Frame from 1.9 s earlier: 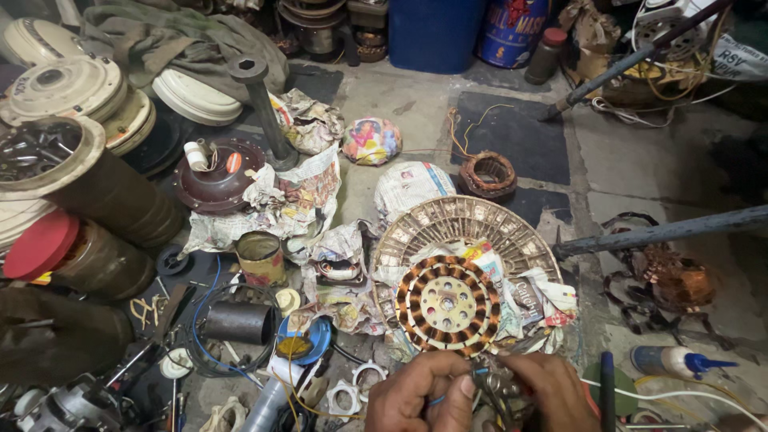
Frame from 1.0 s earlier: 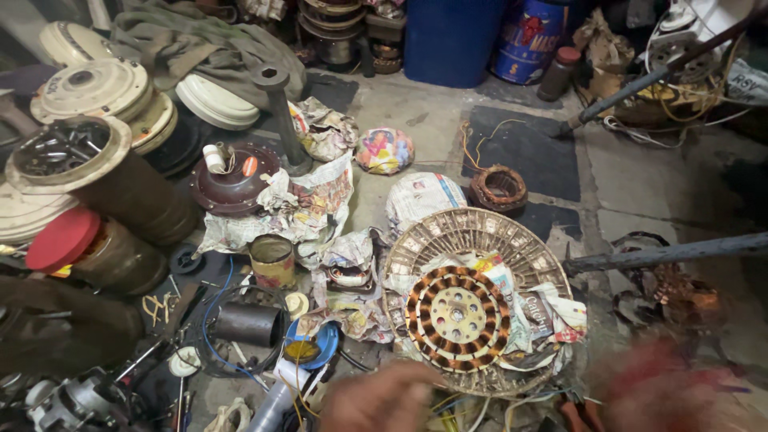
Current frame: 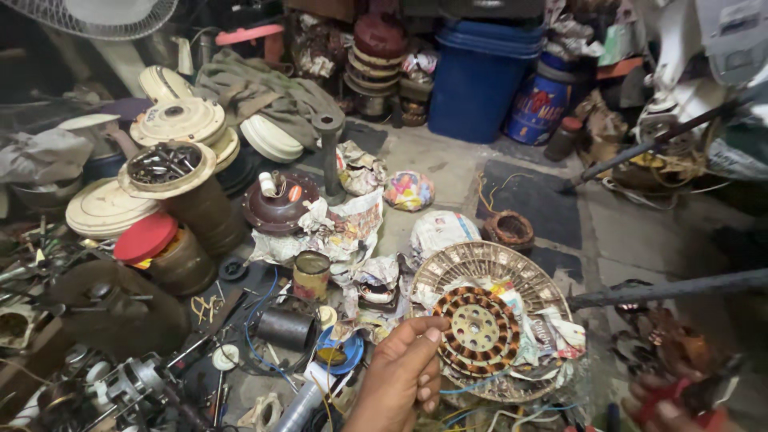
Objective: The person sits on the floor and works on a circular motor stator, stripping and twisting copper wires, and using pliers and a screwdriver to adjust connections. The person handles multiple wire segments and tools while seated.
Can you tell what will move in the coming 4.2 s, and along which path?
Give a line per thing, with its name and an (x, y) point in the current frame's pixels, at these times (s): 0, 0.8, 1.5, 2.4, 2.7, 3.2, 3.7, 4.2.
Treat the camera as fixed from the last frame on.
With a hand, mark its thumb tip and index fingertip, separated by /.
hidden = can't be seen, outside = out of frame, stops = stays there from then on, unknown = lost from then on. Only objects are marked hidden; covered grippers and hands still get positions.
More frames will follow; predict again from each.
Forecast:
red-handled wire stripper: (684, 396) outside (607, 390) (549, 333) stops
blue wire piece: (466, 388) (483, 431) (238, 338) hidden hidden outside outside (477, 424)
red wire piece: hidden hidden outside outside outside outside outside (533, 427)
left hand: (436, 335)/(448, 332) (316, 359)/(325, 359) (258, 333)/(259, 310) (384, 382)/(392, 373) (387, 375)/(390, 367) outside outside outside/(531, 430)
right hand: (667, 391)/(682, 364) outside/(603, 404) (592, 401)/(583, 383) (551, 328)/(581, 308) outside outside outside (552, 422)/(547, 417)

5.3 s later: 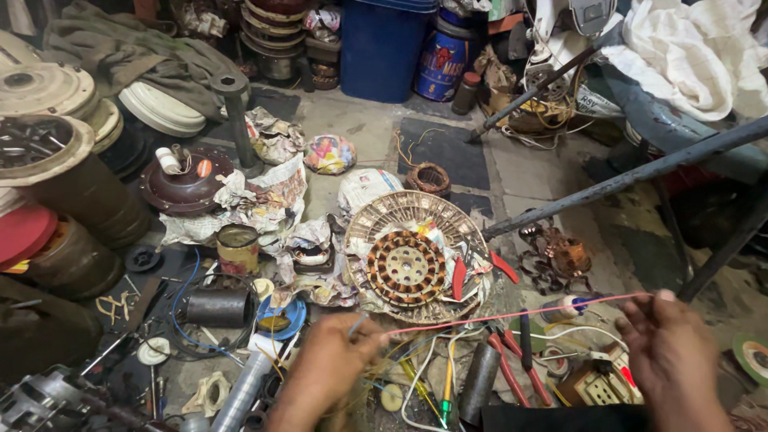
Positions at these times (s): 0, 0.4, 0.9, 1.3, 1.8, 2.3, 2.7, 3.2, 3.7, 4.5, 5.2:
red-handled wire stripper: (476, 264) (476, 264) (476, 264) (476, 264) (493, 275) (551, 277) (427, 347) (478, 332) (458, 338) (460, 342) (518, 334)
blue wire piece: (355, 326) (336, 323) (375, 341) (366, 316) (367, 318) (377, 318) (392, 335) (387, 323) (389, 331) (390, 332) (408, 337)
red wire piece: (516, 313) (480, 338) (426, 339) (453, 367) (441, 362) hidden hidden hidden (425, 314) (427, 316) (430, 331)
left hand: (380, 344)/(374, 348) (365, 330)/(365, 331) (412, 337)/(411, 331) (401, 313)/(405, 311) (398, 309)/(409, 309) (411, 308)/(411, 315) (415, 326)/(420, 327) (421, 314)/(429, 310) (421, 317)/(426, 321) (424, 321)/(428, 324) (411, 334)/(412, 335)
right hand: (667, 293)/(649, 297) (651, 334)/(645, 330) (432, 355)/(424, 349) (467, 278)/(499, 248) (471, 282)/(506, 255) (553, 300)/(554, 278) (502, 342)/(502, 316) (475, 353)/(476, 297) (454, 361)/(441, 290) (456, 363)/(443, 303) (512, 341)/(505, 312)

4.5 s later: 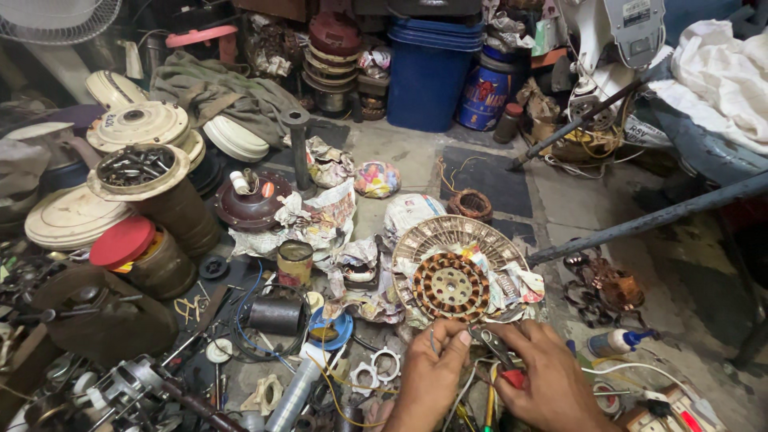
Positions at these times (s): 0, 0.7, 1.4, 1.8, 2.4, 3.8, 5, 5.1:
red-handled wire stripper: (503, 358) (562, 357) (508, 267) (498, 274) (506, 263) stops
blue wire piece: (433, 344) (452, 350) (408, 334) (416, 336) (445, 358) (399, 314) (446, 297) (447, 297)
red wire piece: (470, 330) (474, 345) (477, 363) (478, 345) (475, 363) (429, 380) (461, 374) (462, 378)
left hand: (467, 337)/(471, 339) (454, 347)/(456, 348) (435, 330)/(450, 313) (446, 326)/(449, 315) (473, 367)/(470, 366) (412, 318)/(407, 316) (452, 303)/(446, 296) (452, 304)/(446, 298)
right hand: (499, 379)/(486, 319) (555, 364)/(548, 334) (489, 272)/(526, 256) (494, 258)/(516, 245) (486, 368)/(485, 363) (454, 299)/(455, 296) (468, 296)/(467, 295) (469, 296)/(467, 299)

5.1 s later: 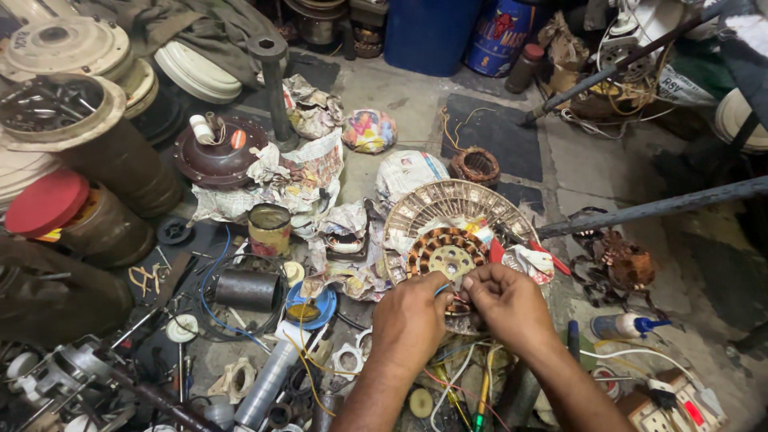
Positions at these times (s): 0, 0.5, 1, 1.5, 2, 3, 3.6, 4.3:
red wire piece: (454, 382) (451, 385) (445, 378) (444, 378) (444, 388) (446, 387) (445, 384) (434, 383)
left hand: (449, 297)/(442, 289) (446, 294)/(438, 291) (447, 293)/(441, 289) (445, 290)/(438, 289) (441, 289)/(441, 281) (439, 289)/(440, 281) (442, 290)/(440, 282) (435, 287)/(439, 277)
right hand: (467, 282)/(464, 285) (470, 304)/(469, 303) (469, 284)/(469, 283) (466, 304)/(466, 302) (474, 295)/(475, 269) (470, 306)/(465, 278) (478, 305)/(471, 273) (464, 306)/(465, 286)

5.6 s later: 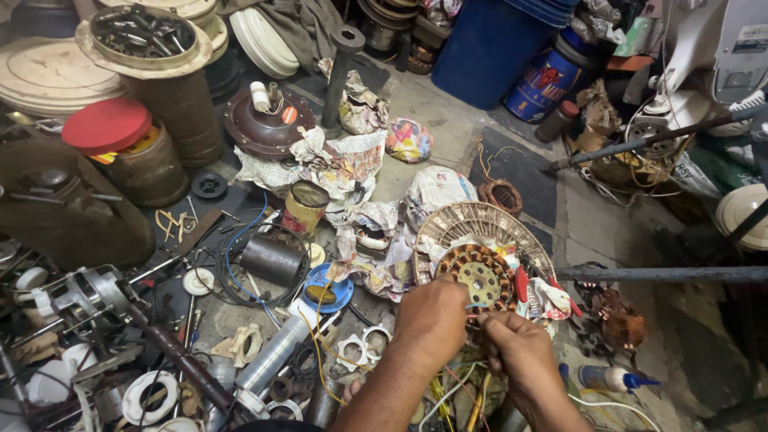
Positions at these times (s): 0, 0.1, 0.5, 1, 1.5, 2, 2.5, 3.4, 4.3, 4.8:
blue wire piece: (475, 305) (469, 306) (467, 289) (462, 288) (459, 289) (456, 285) (453, 290) (466, 289) stops
red wire piece: (454, 374) (454, 374) (442, 375) (440, 375) (434, 376) (440, 360) (455, 358) (463, 362) (459, 372) (452, 367)
left hand: (451, 324)/(459, 312) (457, 315)/(462, 309) (457, 307)/(460, 302) (466, 308)/(460, 303) (453, 305)/(459, 296) (448, 298)/(458, 295) (454, 298)/(463, 291) (475, 296)/(478, 291) (479, 292)/(473, 285) (471, 302)/(469, 300)
right hand: (485, 317)/(480, 323) (486, 317)/(480, 325) (486, 332)/(485, 306) (486, 307)/(487, 324) (482, 332)/(485, 313) (496, 358)/(498, 352) (484, 405)/(483, 396) (482, 315)/(475, 332) (495, 309)/(496, 312) (490, 320)/(488, 318)

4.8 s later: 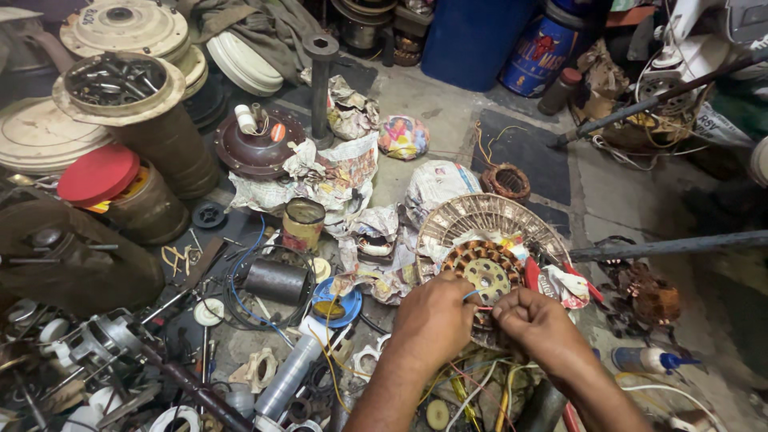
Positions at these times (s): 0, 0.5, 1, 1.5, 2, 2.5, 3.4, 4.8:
blue wire piece: (470, 294) (467, 301) (464, 299) (460, 295) (453, 284) (455, 290) (461, 298) (457, 292)
red wire piece: (462, 373) (457, 372) (451, 376) (448, 380) (456, 362) (455, 369) (451, 371) (444, 375)
left hand: (472, 307)/(471, 304) (461, 320)/(463, 312) (456, 320)/(464, 313) (462, 307)/(463, 299) (451, 295)/(454, 281) (459, 303)/(464, 294) (463, 314)/(467, 307) (458, 308)/(460, 300)
right hand: (499, 318)/(496, 316) (495, 326)/(491, 320) (494, 341)/(493, 324) (500, 335)/(505, 318) (513, 369)/(516, 351) (504, 348)/(510, 334) (494, 330)/(480, 333) (480, 329)/(486, 317)

